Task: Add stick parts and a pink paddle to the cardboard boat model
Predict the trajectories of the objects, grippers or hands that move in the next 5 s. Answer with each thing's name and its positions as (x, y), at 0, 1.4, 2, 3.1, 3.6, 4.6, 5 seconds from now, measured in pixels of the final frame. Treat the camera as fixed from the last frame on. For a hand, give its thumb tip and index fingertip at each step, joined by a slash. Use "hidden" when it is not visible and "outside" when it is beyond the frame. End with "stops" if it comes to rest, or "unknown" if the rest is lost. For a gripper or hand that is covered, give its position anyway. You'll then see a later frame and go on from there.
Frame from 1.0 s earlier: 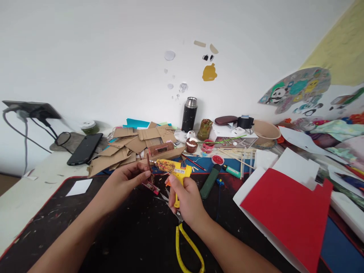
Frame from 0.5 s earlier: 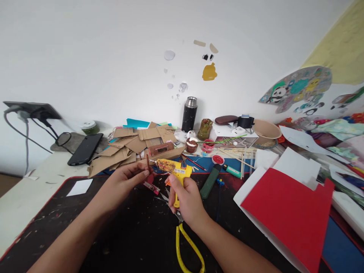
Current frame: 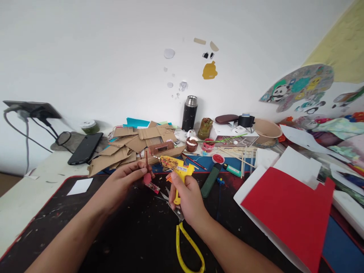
stick paddle with pink blade: (147, 167) (162, 194) (160, 194) (133, 161) (134, 161) stops
left hand: (154, 170)/(150, 174) (166, 192)/(163, 203) (165, 193)/(158, 202) (139, 160)/(129, 167) (140, 161)/(131, 169) (142, 157)/(135, 169) (141, 157)/(134, 169)

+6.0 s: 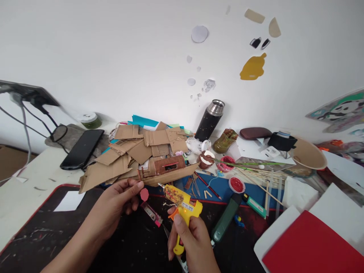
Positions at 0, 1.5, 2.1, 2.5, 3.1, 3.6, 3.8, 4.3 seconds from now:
stick paddle with pink blade: (142, 185) (144, 183) (144, 183) (144, 183) (144, 183) (144, 182) (144, 182) (131, 180)
left hand: (148, 180)/(138, 192) (151, 182)/(142, 192) (151, 183)/(142, 192) (151, 182)/(142, 192) (151, 181)/(142, 192) (150, 182)/(143, 192) (150, 182)/(142, 192) (136, 180)/(129, 188)
right hand: (176, 210)/(164, 212) (176, 213)/(163, 212) (175, 213)/(162, 212) (175, 215)/(162, 212) (174, 214)/(162, 214) (174, 215)/(164, 213) (175, 215)/(164, 213) (172, 217)/(163, 212)

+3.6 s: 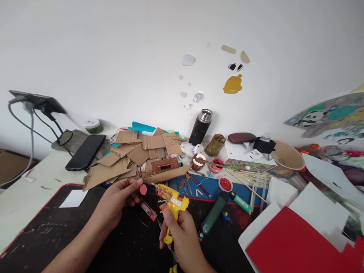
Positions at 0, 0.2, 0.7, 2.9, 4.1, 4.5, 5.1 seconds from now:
yellow hot glue gun: (173, 200) (173, 200) (171, 202) (49, 254) (9, 249) stops
stick paddle with pink blade: (141, 180) (141, 180) (125, 187) hidden outside outside outside
left hand: (147, 179)/(140, 190) (147, 179)/(139, 190) (135, 177)/(128, 185) unknown
right hand: (166, 206)/(158, 209) (167, 206)/(159, 209) (165, 208)/(157, 208) outside/(55, 249) (103, 241)/(106, 239) (175, 190)/(173, 193) (183, 184)/(179, 186)

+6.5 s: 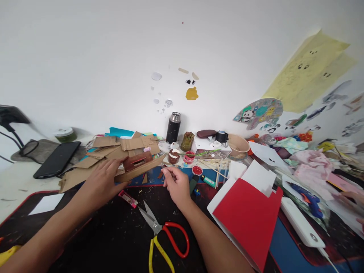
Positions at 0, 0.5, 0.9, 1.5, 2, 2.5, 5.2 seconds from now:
cardboard boat model: (138, 165) (141, 173) (145, 175) (154, 162) (147, 167) (142, 168) hidden
left hand: (126, 177)/(127, 160) (126, 184)/(129, 165) (129, 185)/(135, 162) (121, 168)/(118, 165) (134, 177)/(133, 173) (134, 177)/(133, 169) unknown
right hand: (161, 168)/(160, 173) (176, 161)/(169, 167) (172, 162)/(164, 167) (182, 156)/(178, 168) (175, 159)/(173, 171) (173, 162)/(164, 169) (205, 143)/(203, 152)

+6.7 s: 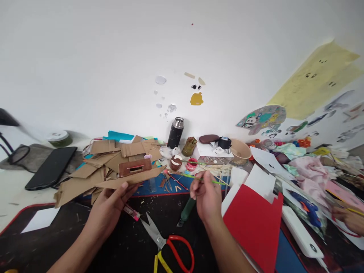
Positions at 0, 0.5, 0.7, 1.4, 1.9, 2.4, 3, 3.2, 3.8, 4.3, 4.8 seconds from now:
green paintbrush: (196, 178) (178, 189) (175, 190) (179, 187) (175, 190) (184, 184) (183, 183) (186, 183) (182, 184) stops
left hand: (129, 181)/(124, 181) (130, 180)/(127, 172) (132, 180)/(129, 172) (130, 180)/(126, 174) (131, 180)/(129, 174) (130, 180)/(126, 174) (129, 181)/(127, 178) stops
right hand: (207, 169)/(197, 178) (179, 182)/(166, 187) (177, 183)/(165, 188) (182, 180)/(169, 185) (176, 183)/(164, 190) (188, 178)/(176, 183) (187, 177)/(176, 182) (189, 176)/(178, 181) (186, 178)/(175, 183) stops

